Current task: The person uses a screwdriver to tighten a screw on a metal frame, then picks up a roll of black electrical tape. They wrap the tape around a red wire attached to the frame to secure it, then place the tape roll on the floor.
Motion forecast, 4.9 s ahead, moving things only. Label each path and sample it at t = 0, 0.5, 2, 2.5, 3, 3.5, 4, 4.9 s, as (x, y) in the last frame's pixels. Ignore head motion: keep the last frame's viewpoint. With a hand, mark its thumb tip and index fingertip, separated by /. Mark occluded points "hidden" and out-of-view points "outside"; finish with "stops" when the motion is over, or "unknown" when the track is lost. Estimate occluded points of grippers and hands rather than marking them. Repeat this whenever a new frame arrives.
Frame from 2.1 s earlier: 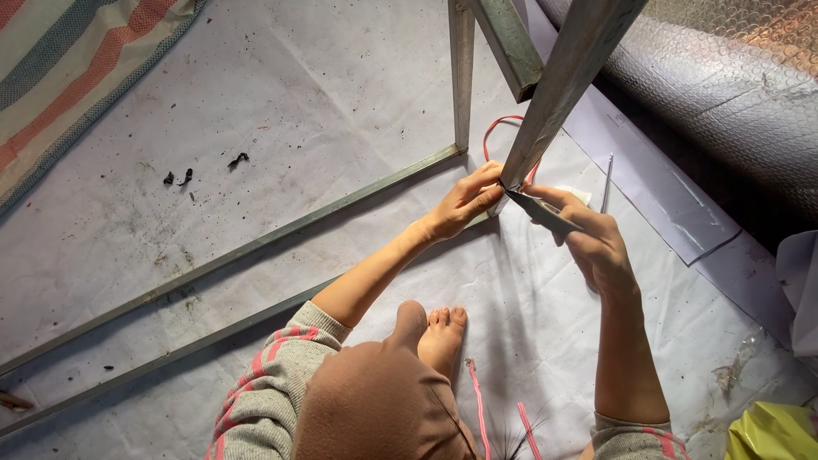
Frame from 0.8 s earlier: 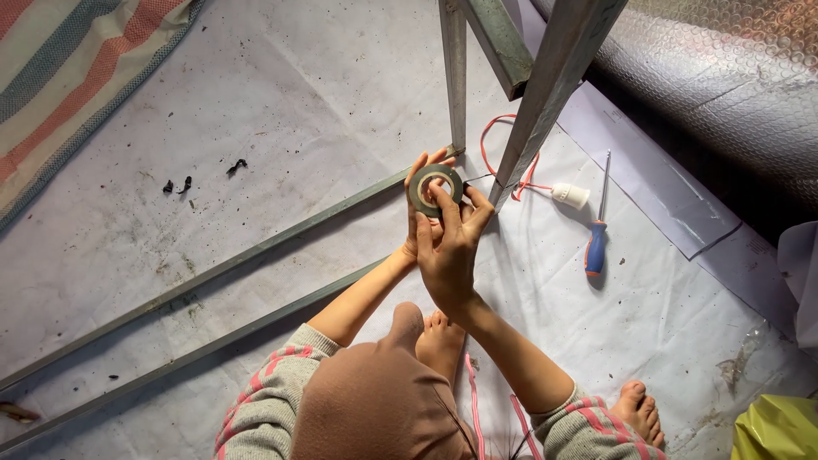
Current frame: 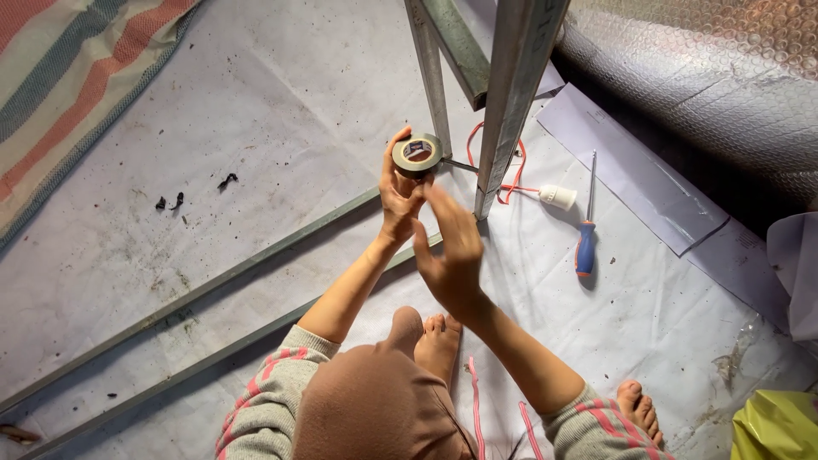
roll of black electrical tape: (417, 153) (445, 136) (664, 207) (631, 201) (594, 219) (563, 222) (587, 208) (677, 211)
left hand: (435, 182)/(404, 131) (432, 151)/(447, 133) (479, 174)/(509, 184) (479, 175)/(505, 173) (511, 247)/(506, 219) (521, 232)/(523, 226) (502, 230)/(499, 236) (467, 178)/(474, 141)
right hand: (418, 220)/(422, 191) (489, 146)/(477, 134) (652, 212)/(660, 224) (619, 217)/(634, 209) (599, 234)/(600, 218) (562, 248)/(574, 224) (621, 243)/(602, 195) (644, 240)/(685, 211)

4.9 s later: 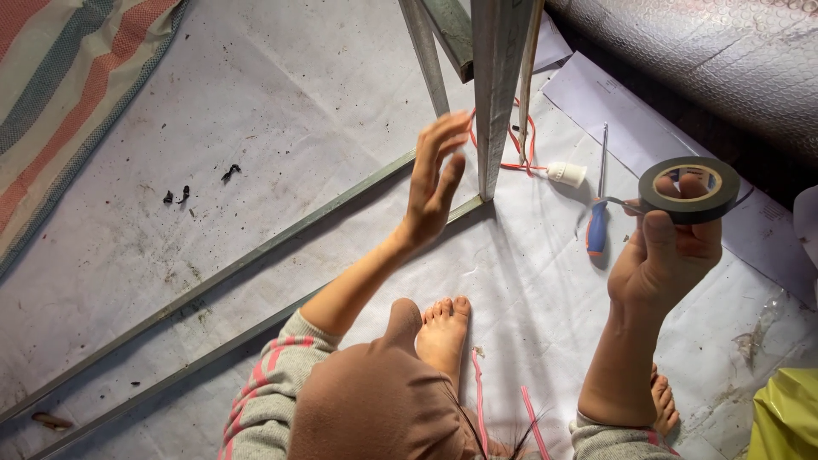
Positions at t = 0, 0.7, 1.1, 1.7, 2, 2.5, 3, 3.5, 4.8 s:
roll of black electrical tape: (689, 188) (645, 189) (624, 188) (575, 172) (553, 170) (557, 175) (575, 174) (587, 159) (560, 110)
left hand: (463, 160)/(470, 121) (468, 139)/(525, 137) (477, 155)/(520, 158) (512, 189)/(511, 137) (518, 188)/(508, 128) (519, 184)/(508, 134) (499, 173)/(517, 132) (501, 159)/(516, 139) (492, 144)/(503, 140)
right hand: (653, 219)/(698, 187) (600, 215)/(644, 190) (590, 213)/(618, 185) (582, 183)/(581, 168) (575, 171)/(569, 161) (566, 176)/(564, 168) (575, 177)/(584, 166) (572, 164)/(592, 154) (545, 114)/(554, 108)

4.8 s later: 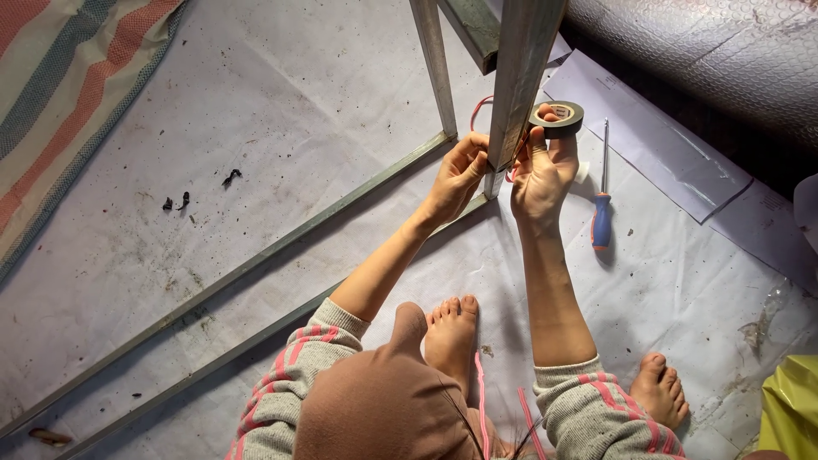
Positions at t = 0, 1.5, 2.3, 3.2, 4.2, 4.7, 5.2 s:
roll of black electrical tape: (556, 118) (594, 141) (578, 137) (537, 103) (474, 112) (456, 136) (451, 151)
left hand: (489, 153)/(499, 149) (490, 154)/(515, 150) (497, 153)/(507, 157) (495, 154)/(515, 157) (488, 160)/(506, 150) (491, 174)/(503, 157) (456, 184)/(429, 167)
right hand: (541, 122)/(550, 116) (569, 146)/(590, 144) (560, 143)/(574, 137) (511, 121)/(524, 110) (485, 129)/(480, 111) (483, 138)/(473, 140) (473, 148)/(460, 150)

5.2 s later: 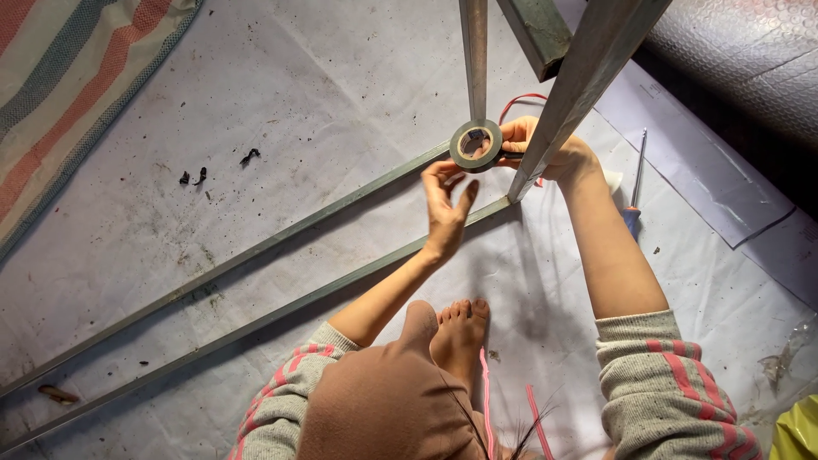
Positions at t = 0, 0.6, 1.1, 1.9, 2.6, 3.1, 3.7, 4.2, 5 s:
roll of black electrical tape: (477, 144) (473, 162) (472, 181) (483, 190) (487, 192) (497, 197) (523, 203) (524, 202) (534, 194)
left hand: (480, 180)/(453, 160) (502, 193)/(471, 122) (510, 201)/(467, 131) (517, 205)/(463, 153) (516, 207)/(462, 157) (516, 218)/(459, 161) (482, 160)/(498, 132) (513, 177)/(537, 155) (511, 165)/(522, 145)
right hand: (500, 144)/(485, 144) (503, 158)/(486, 158) (569, 161)/(517, 150) (547, 180)/(551, 146) (523, 179)/(513, 157) (496, 215)/(517, 192) (463, 219)/(507, 221) (478, 197)/(514, 219) (502, 188)/(528, 213)

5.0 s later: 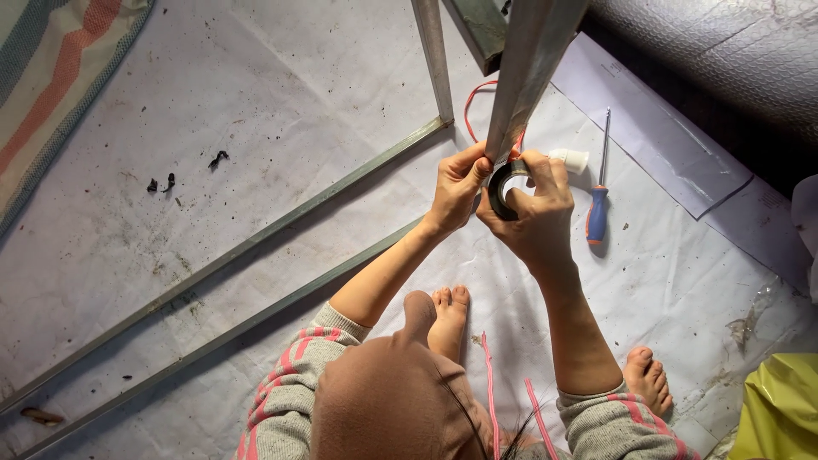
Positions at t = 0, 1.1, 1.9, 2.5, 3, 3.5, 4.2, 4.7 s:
roll of black electrical tape: (514, 190) (509, 209) (655, 230) (633, 254) stops
red wire with white bulb socket: (519, 148) (519, 148) (519, 148) (519, 148) (519, 148) (519, 148) (531, 196) (570, 278)
thin wooden stick: hidden (532, 33) (524, 48) (551, 72) stops
left hand: (493, 159)/(503, 137) (486, 156)/(497, 134) (514, 171)/(503, 142) (476, 155)/(486, 122) (474, 153)/(481, 121) (452, 176)/(461, 161) (497, 282)/(515, 244) (527, 329)/(561, 315)
right hand: (484, 185)/(512, 208) (481, 208)/(510, 221) (612, 227)/(653, 243) (468, 172)/(492, 130) (469, 164)/(493, 141) (500, 188)/(500, 159) (544, 231)/(520, 252) (569, 220)/(547, 219)

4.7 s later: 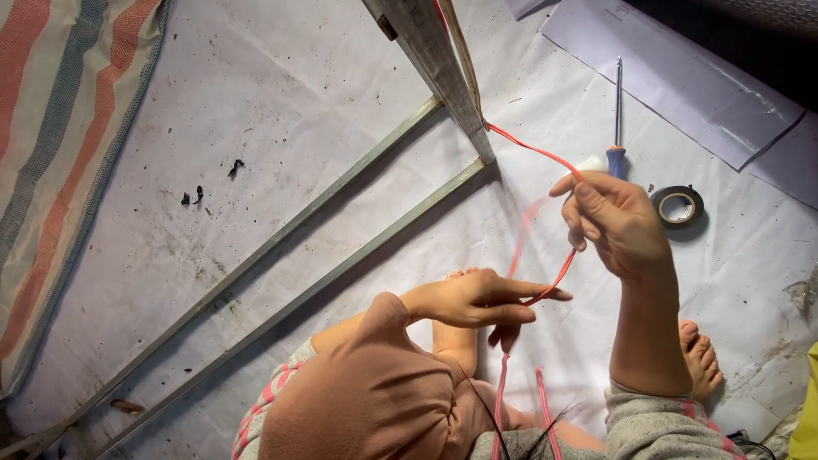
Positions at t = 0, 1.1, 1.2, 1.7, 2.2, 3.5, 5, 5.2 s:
red wire with white bulb socket: (570, 253) (525, 233) (525, 230) (509, 240) (520, 229) (531, 229) (571, 189) (572, 187)
left hand: (524, 310)/(565, 294) (501, 280)/(515, 250) (507, 283)/(515, 247) (507, 168)/(501, 132) (512, 162)/(511, 148) (511, 171)/(521, 140) (515, 150)/(523, 144) (515, 152)/(519, 152)
right hand: (582, 183)/(557, 184) (509, 150)/(512, 161) (508, 149)/(508, 155) (513, 152)/(508, 147) (514, 157)/(514, 147) (524, 166)/(522, 165) (650, 217)/(671, 218) (661, 218)/(665, 225)

